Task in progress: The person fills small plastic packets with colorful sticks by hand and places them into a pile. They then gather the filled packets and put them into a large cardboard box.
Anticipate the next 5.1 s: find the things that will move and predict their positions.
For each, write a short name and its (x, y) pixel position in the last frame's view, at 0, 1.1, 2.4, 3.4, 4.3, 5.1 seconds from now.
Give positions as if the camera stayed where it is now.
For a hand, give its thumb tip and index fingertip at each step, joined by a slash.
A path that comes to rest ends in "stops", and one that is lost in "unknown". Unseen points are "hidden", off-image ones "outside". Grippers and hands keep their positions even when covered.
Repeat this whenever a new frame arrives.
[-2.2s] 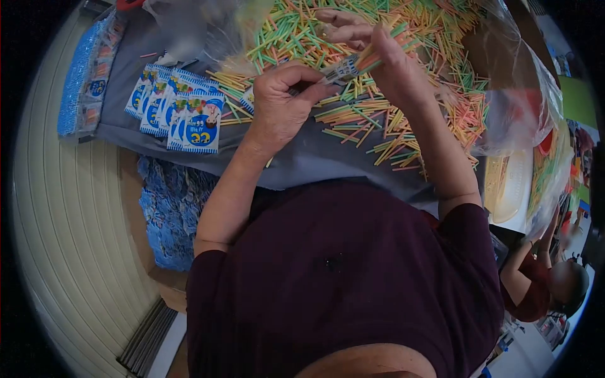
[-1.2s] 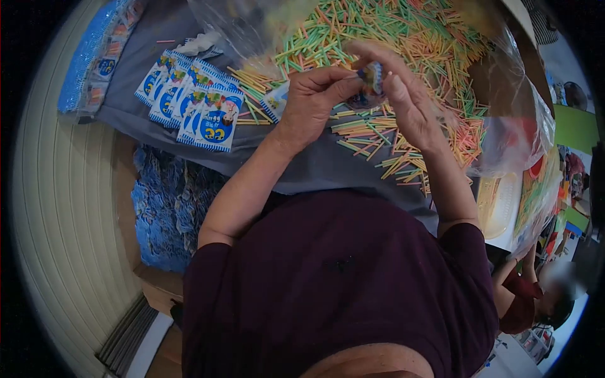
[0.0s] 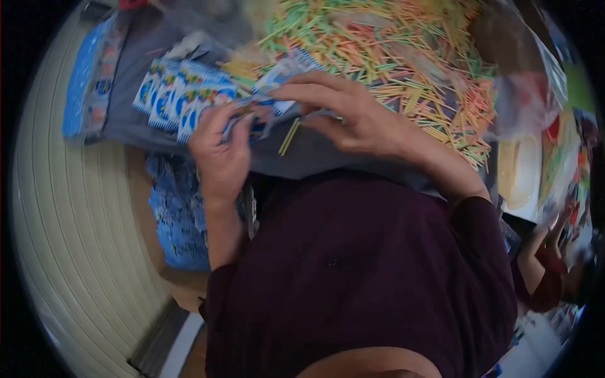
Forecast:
blue and white plastic packet: (248, 108) (214, 116) stops
blue and white plastic packet: (288, 74) (288, 74) (299, 69) (345, 56) (367, 51) (331, 54)
left hand: (246, 119)/(241, 101) (262, 98)/(266, 90) (294, 98)/(298, 89) (341, 76)/(327, 75) (363, 51)/(360, 50) (340, 67)/(327, 41)
right hand: (310, 111)/(286, 102) (491, 72)/(483, 52) (472, 21)/(451, 22) (486, 27)/(438, 6) outside (362, 59)/(352, 33)

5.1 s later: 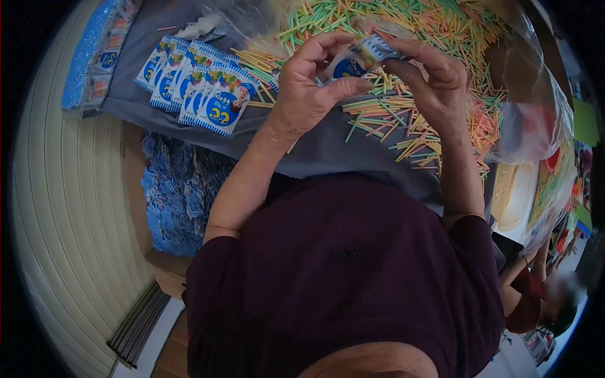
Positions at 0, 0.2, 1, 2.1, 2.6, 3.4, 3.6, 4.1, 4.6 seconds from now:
blue and white plastic packet: (357, 60) (346, 66) (220, 103) stops
blue and white plastic packet: (293, 79) (293, 79) (293, 79) (320, 66) (323, 67) (320, 71) (323, 71) (318, 66) (319, 72)
bunch of colorful sticks: hidden hidden hidden hidden hidden (487, 40) (495, 44) (505, 49) (494, 49)
left hand: (364, 74)/(355, 45) (346, 84)/(338, 46) (196, 94)/(180, 70) (312, 84)/(307, 87) (310, 76)/(313, 72) (305, 86)/(309, 81) (317, 88)/(315, 84) (307, 81)/(309, 81) (309, 85)/(308, 81)
right hand: (387, 69)/(382, 42) (362, 72)/(358, 48) (236, 139)/(226, 89) (400, 156)/(394, 148) (475, 79)/(475, 63) (476, 47)/(477, 37) (480, 42)/(479, 39) (495, 37)/(483, 42) (458, 68)/(456, 56)

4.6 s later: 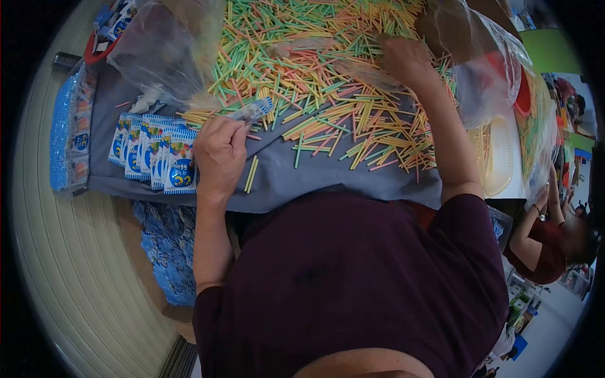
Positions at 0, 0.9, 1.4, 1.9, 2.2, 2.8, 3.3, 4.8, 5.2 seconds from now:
blue and white plastic packet: (250, 112) (269, 108) (301, 87) (292, 84) (307, 47) (281, 63) (248, 95) (175, 168) (174, 168)
bunch of colorful sticks: (415, 18) (395, 28) (376, 40) (331, 56) (330, 27) hidden hidden hidden hidden
left hand: (245, 128)/(242, 124) (257, 124)/(253, 120) (293, 103)/(288, 97) (291, 85)/(289, 78) (299, 55)/(301, 44) (267, 62)/(274, 57) (266, 105)/(250, 85) (127, 134)/(127, 128) (137, 142)/(130, 131)
right hand: (389, 54)/(384, 42) (386, 20)/(373, 23) (367, 23)/(321, 44) (301, 50)/(269, 43) (334, 5)/outside (299, 48)/(270, 33) (273, 92)/(261, 72) (195, 181)/(187, 162) (196, 179)/(186, 164)

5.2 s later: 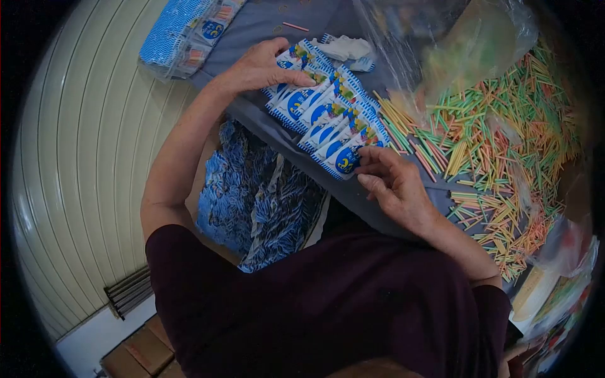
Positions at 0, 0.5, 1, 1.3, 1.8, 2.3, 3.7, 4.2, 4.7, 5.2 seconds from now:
blue and white plastic packet: (353, 152) (347, 154) (347, 158) (340, 169) (326, 183) hidden hidden hidden hidden hidden
stack of blue and white packets: (325, 109) (323, 115) (332, 124) (317, 134) (303, 151) (314, 112) (322, 123) (318, 125) (347, 122) (327, 125)
left hand: (310, 85)/(295, 61) (315, 92)/(313, 87) (331, 138)/(320, 86) (320, 157)/(298, 107) (308, 171)/(271, 130) (305, 134)/(264, 84) (322, 141)/(288, 90) (310, 148)/(277, 97) (317, 158)/(280, 106) (323, 143)/(284, 96)
right hand: (365, 178)/(359, 153) (359, 174)/(359, 147) (357, 167)/(364, 156) (352, 175)/(363, 164) (333, 188)/(342, 129) (351, 141)/(336, 94) (338, 151)/(324, 71) (332, 134)/(321, 69) (363, 136)/(350, 106) (337, 146)/(337, 65)

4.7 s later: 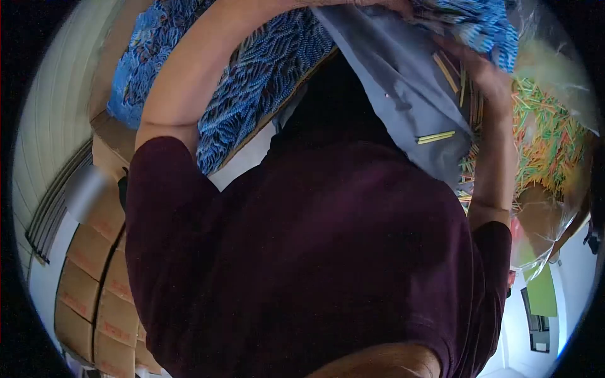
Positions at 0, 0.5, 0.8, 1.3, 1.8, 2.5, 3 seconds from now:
stack of blue and white packets: (468, 21) (458, 5) (472, 3) (139, 122) (165, 147) (169, 154) (177, 156)
left hand: (399, 25)/outside (411, 13)/outside (415, 11)/outside (151, 134)/(117, 120) (163, 157)/(153, 138) (160, 145)/(161, 127) (171, 134)/(162, 119)

